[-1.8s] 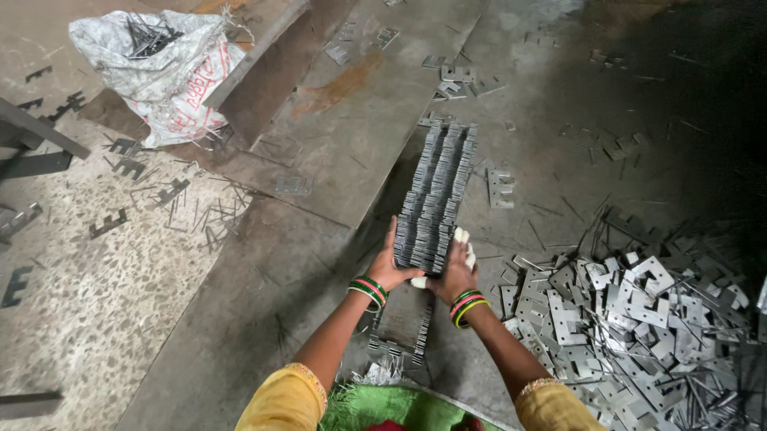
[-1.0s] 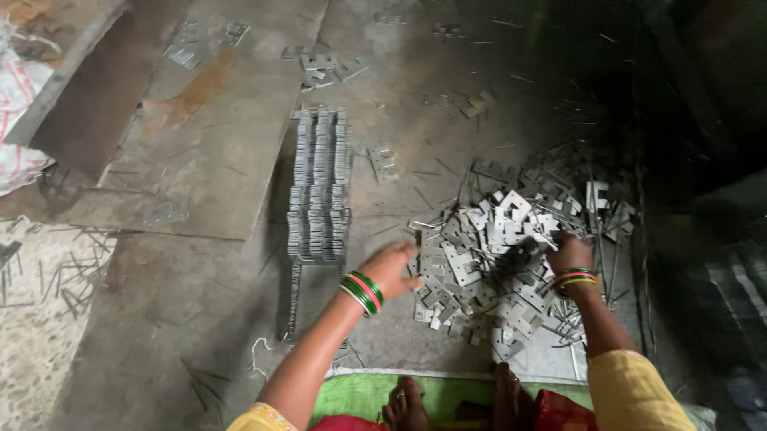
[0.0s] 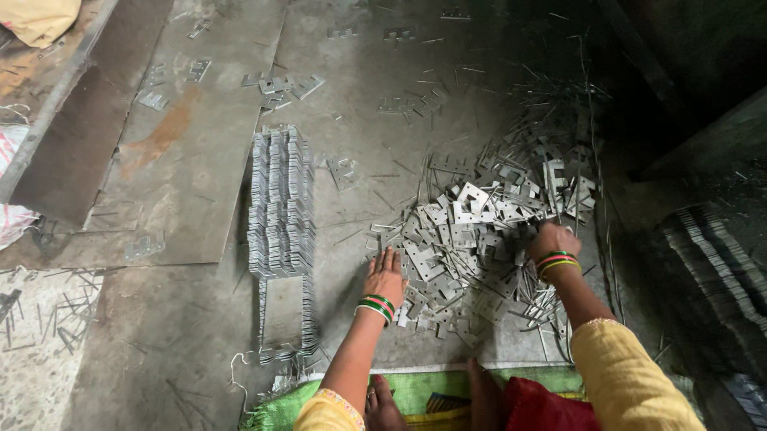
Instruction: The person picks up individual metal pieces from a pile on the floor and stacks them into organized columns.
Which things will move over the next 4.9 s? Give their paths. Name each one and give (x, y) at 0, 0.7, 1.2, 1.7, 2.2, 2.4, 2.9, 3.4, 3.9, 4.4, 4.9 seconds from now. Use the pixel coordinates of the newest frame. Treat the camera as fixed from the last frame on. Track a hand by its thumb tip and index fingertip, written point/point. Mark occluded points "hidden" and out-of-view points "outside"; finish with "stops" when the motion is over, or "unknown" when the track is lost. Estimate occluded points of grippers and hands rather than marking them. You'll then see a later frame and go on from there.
small bunch of notched metal plates: hidden hidden hidden (388, 285) (457, 296) (454, 290) (440, 292) (433, 292) (439, 295) (425, 293) (421, 284)
E-shaped metal plate: hidden hidden hidden (542, 301) (494, 270) hidden hidden hidden hidden hidden hidden
E-shaped metal plate: hidden hidden hidden hidden hidden hidden hidden hidden (488, 287) (467, 260) (425, 274)
left hand: (404, 282)/(394, 254) (382, 297)/(391, 294) (382, 307)/(389, 301) (386, 297)/(398, 284) (445, 259)/(450, 256) (461, 282)/(459, 277) (445, 284)/(445, 278) (417, 258)/(430, 254) (416, 257)/(444, 271) (402, 260)/(431, 266) (414, 271)/(421, 256)
right hand: (535, 237)/(538, 226) (527, 269)/(534, 263) (547, 282)/(555, 275) (556, 304)/(562, 298) (516, 268)/(513, 255) (531, 268)/(527, 251) (516, 283)/(541, 270) (524, 259)/(529, 245) (509, 291)/(498, 272) (483, 265)/(482, 256) (504, 300)/(510, 287)

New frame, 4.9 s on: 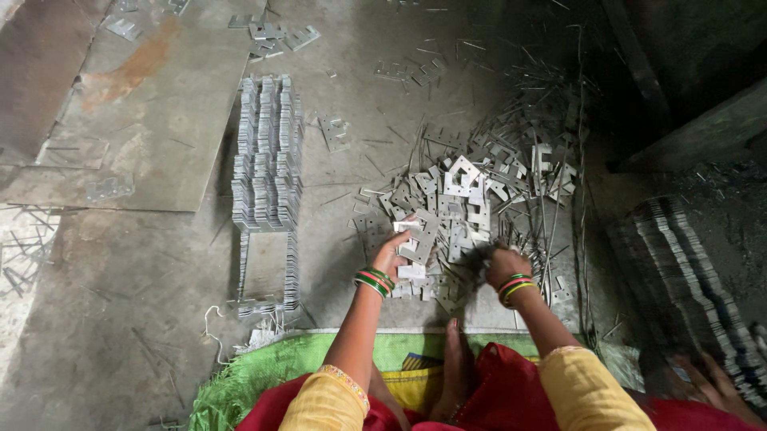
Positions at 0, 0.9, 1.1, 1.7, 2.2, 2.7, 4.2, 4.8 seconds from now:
E-shaped metal plate: hidden hidden hidden hidden hidden hidden (512, 268) (497, 301)
left hand: (409, 233)/(416, 220) (394, 212)/(414, 211) (398, 214)/(419, 214) (399, 221)/(418, 218) (416, 235)/(414, 216) (405, 219)/(407, 222) stops
right hand: (488, 269)/(495, 258) (480, 213)/(479, 203) (466, 235)/(457, 225) (482, 253)/(469, 228) (488, 251)/(486, 238) (490, 263)/(492, 257) (534, 272)/(530, 267) (515, 294)/(509, 284)

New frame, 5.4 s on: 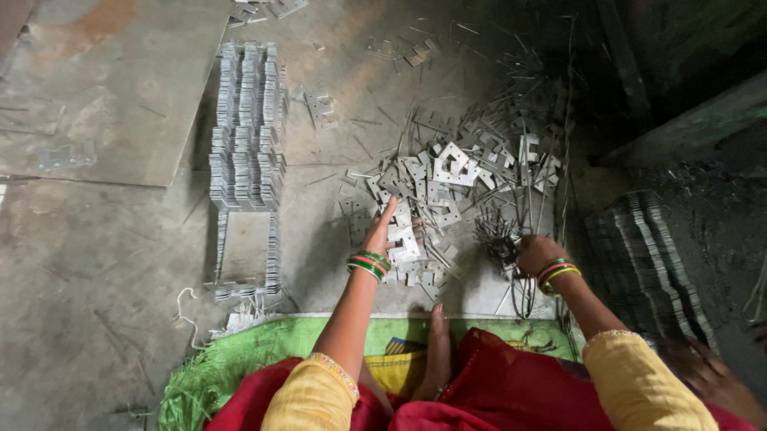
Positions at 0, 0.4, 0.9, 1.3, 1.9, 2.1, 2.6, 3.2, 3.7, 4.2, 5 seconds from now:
small bunch of notched metal plates: (401, 235) (394, 231) (399, 232) (403, 238) (394, 240) (393, 241) (398, 236) (400, 239) (406, 251) (396, 240) (399, 244)
E-shaped metal plate: (503, 250) (474, 221) (490, 215) (405, 238) hidden hidden hidden hidden hidden hidden hidden
E-shaped metal plate: hidden hidden hidden hidden (447, 261) (454, 222) (402, 223) hidden hidden hidden hidden
left hand: (391, 202)/(399, 206) (380, 200)/(386, 205) (389, 202)/(393, 204) (392, 205)/(403, 212) (391, 216)/(399, 209) (393, 216)/(406, 219) (390, 213)/(405, 216) (389, 208)/(406, 215) (406, 230)/(406, 228) (392, 217)/(402, 220) (405, 226)/(414, 229)
right hand: (521, 256)/(524, 254) (486, 222)/(491, 219) (504, 216)/(511, 214) (443, 243)/(449, 225) (474, 257)/(465, 252) (474, 231)/(472, 221) (448, 268)/(463, 263) (467, 242)/(466, 231) (462, 263)/(462, 237) (471, 267)/(469, 246) (502, 242)/(483, 238)

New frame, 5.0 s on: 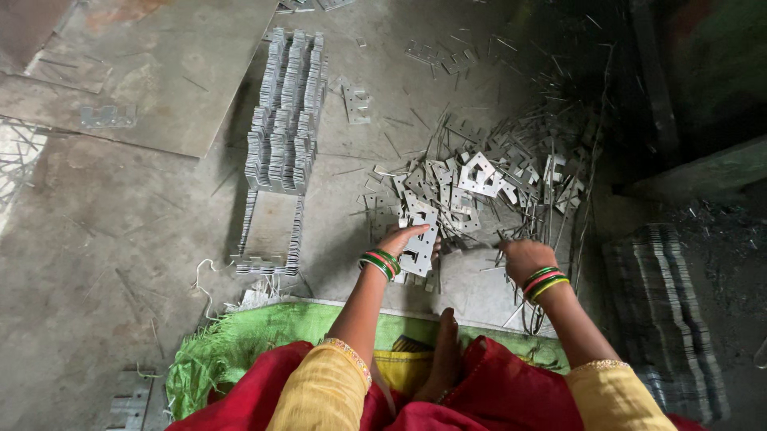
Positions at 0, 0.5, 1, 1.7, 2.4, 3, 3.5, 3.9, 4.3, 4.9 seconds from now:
small bunch of notched metal plates: (418, 243) (422, 242) (408, 237) (394, 234) (387, 224) (383, 225) (394, 233) (401, 224) (401, 222) (400, 214)
E-shaped metal plate: (482, 243) (461, 235) (408, 237) hidden hidden hidden hidden hidden hidden hidden
E-shaped metal plate: hidden hidden hidden hidden (419, 248) (445, 228) (424, 216) hidden hidden hidden
left hand: (427, 227)/(434, 231) (414, 202)/(420, 210) (399, 200)/(422, 217) (390, 208)/(402, 206) (379, 196)/(395, 201) (379, 199)/(393, 202) (379, 195)/(392, 197) (379, 194)/(388, 191) (378, 189)/(388, 189) (379, 182)/(410, 195)
right hand: (517, 258)/(498, 251) (474, 239)/(468, 223) (467, 240)/(476, 236) (447, 254)/(437, 243) (411, 274)/(410, 254) (456, 221)/(454, 207) (455, 212)/(448, 197) (452, 282)/(447, 265) (451, 237)/(447, 228) (471, 216)/(468, 205)

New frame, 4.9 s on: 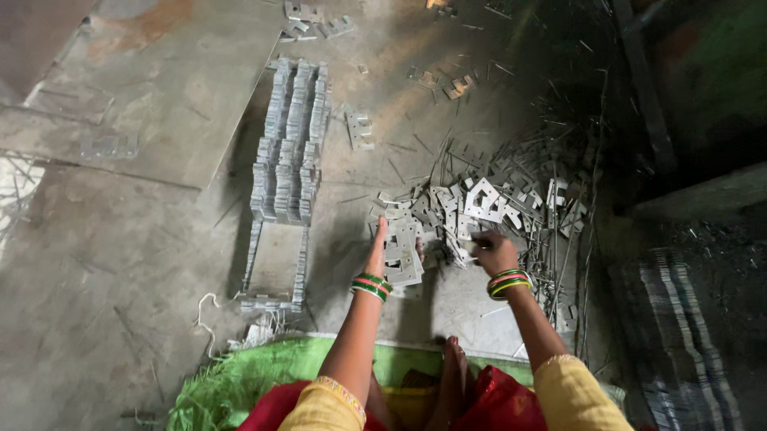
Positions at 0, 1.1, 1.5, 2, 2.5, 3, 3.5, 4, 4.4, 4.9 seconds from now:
small bunch of notched metal plates: (403, 250) (395, 232) (401, 239) (416, 253) (427, 258) (427, 257) (423, 254) (427, 251) (428, 257) (431, 262)
E-shaped metal plate: hidden hidden hidden hidden hidden hidden hidden hidden (501, 252) (471, 245)
left hand: (380, 219)/(412, 230) (371, 202)/(400, 211) (399, 210)/(411, 218) (419, 230)/(426, 232) (435, 238)/(436, 235) (418, 224)/(430, 226) (397, 220)/(411, 231) (408, 216)/(436, 224) (421, 228)/(431, 232) (432, 234)/(444, 245)
right hand: (472, 248)/(469, 237) (466, 234)/(475, 208) (493, 240)/(498, 224) (504, 243)/(506, 233) (506, 234)/(517, 206) (507, 262)/(495, 236) (507, 264)/(491, 242) (518, 265)/(501, 246) (531, 257)/(520, 255) (472, 251)/(487, 232)

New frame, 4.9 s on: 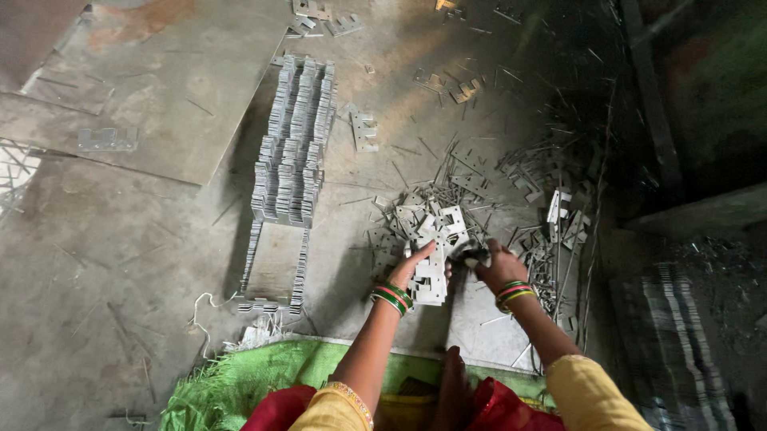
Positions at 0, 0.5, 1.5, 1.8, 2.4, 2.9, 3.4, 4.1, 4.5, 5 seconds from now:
small bunch of notched metal plates: (429, 273) (421, 264) (414, 262) (408, 258) (408, 263) (409, 260) (410, 253) stops
E-shaped metal plate: hidden hidden (447, 243) (447, 252) (472, 238) hidden hidden hidden hidden hidden
left hand: (432, 244)/(444, 256) (412, 232)/(430, 241) (414, 235)/(424, 238) (401, 229)/(419, 236) (404, 234)/(419, 238) (404, 242)/(410, 238) (403, 237)/(414, 235) (407, 242)/(417, 238) (405, 240)/(415, 237) (400, 238)/(412, 235)
right hand: (472, 262)/(488, 242) (478, 268)/(497, 241) (447, 258)/(456, 239) (467, 253)/(468, 244) (475, 246)/(489, 234) (467, 243)/(473, 222) (511, 274)/(511, 248) (504, 276)/(513, 248) (512, 266)/(511, 258) (466, 225)/(470, 206)

